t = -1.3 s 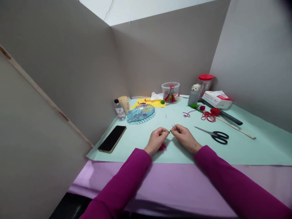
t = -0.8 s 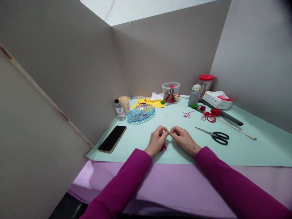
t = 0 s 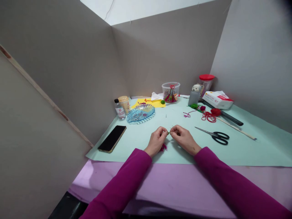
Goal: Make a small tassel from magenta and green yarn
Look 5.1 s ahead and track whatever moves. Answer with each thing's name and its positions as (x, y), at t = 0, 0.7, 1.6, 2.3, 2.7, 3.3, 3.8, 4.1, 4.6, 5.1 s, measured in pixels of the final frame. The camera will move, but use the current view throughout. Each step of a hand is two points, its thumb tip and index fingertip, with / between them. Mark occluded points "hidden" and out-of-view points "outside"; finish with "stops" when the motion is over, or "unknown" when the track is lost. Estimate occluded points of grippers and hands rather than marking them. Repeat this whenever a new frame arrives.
magenta and green yarn tassel: (163, 147) (163, 147) (165, 147) (165, 143) (167, 142) (164, 146) stops

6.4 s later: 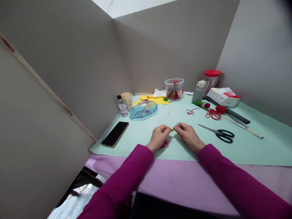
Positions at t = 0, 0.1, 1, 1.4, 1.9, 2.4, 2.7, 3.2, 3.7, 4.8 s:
small metal pin: (178, 123) (179, 124) (173, 128) (173, 132) (172, 131) (171, 130) (171, 131) (172, 132) (182, 121) (176, 124)
right hand: (174, 127)/(176, 130) (174, 127)/(177, 131) (174, 131)/(172, 133) (176, 135)/(175, 134) (175, 133)/(173, 134) (173, 131)/(172, 135) (174, 132)/(172, 135) (174, 134)/(173, 136) (183, 123)/(180, 125) (178, 127)/(177, 130)

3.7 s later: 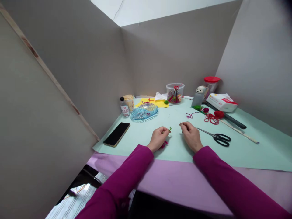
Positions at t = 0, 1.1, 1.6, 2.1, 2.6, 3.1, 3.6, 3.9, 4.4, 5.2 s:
small metal pin: (181, 124) (176, 127) (171, 131) (172, 130) (172, 130) (171, 130) (171, 129) (171, 129) (171, 130) (185, 122)
right hand: (181, 126)/(179, 128) (177, 130)/(176, 132) (173, 133)/(172, 136) (174, 131)/(173, 133) (173, 131)/(173, 134) (172, 132)/(172, 135) (173, 132)/(172, 134) (172, 131)/(172, 135) (172, 132)/(172, 135) (184, 125)/(183, 128)

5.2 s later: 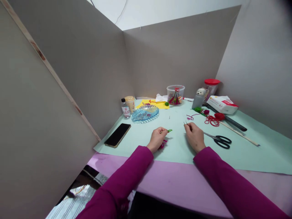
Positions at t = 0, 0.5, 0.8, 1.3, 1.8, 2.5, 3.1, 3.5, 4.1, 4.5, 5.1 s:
small metal pin: (185, 123) (176, 126) (178, 126) (172, 132) (172, 133) (180, 127) (171, 133) (171, 133) (179, 125) (170, 132) (170, 133)
right hand: (184, 126)/(184, 129) (176, 131)/(176, 133) (177, 129)/(177, 132) (173, 134)/(173, 137) (173, 134)/(173, 138) (180, 129)/(180, 132) (173, 134)/(172, 138) (172, 134)/(172, 137) (181, 128)/(180, 131) (172, 134)/(172, 136) (172, 134)/(172, 136)

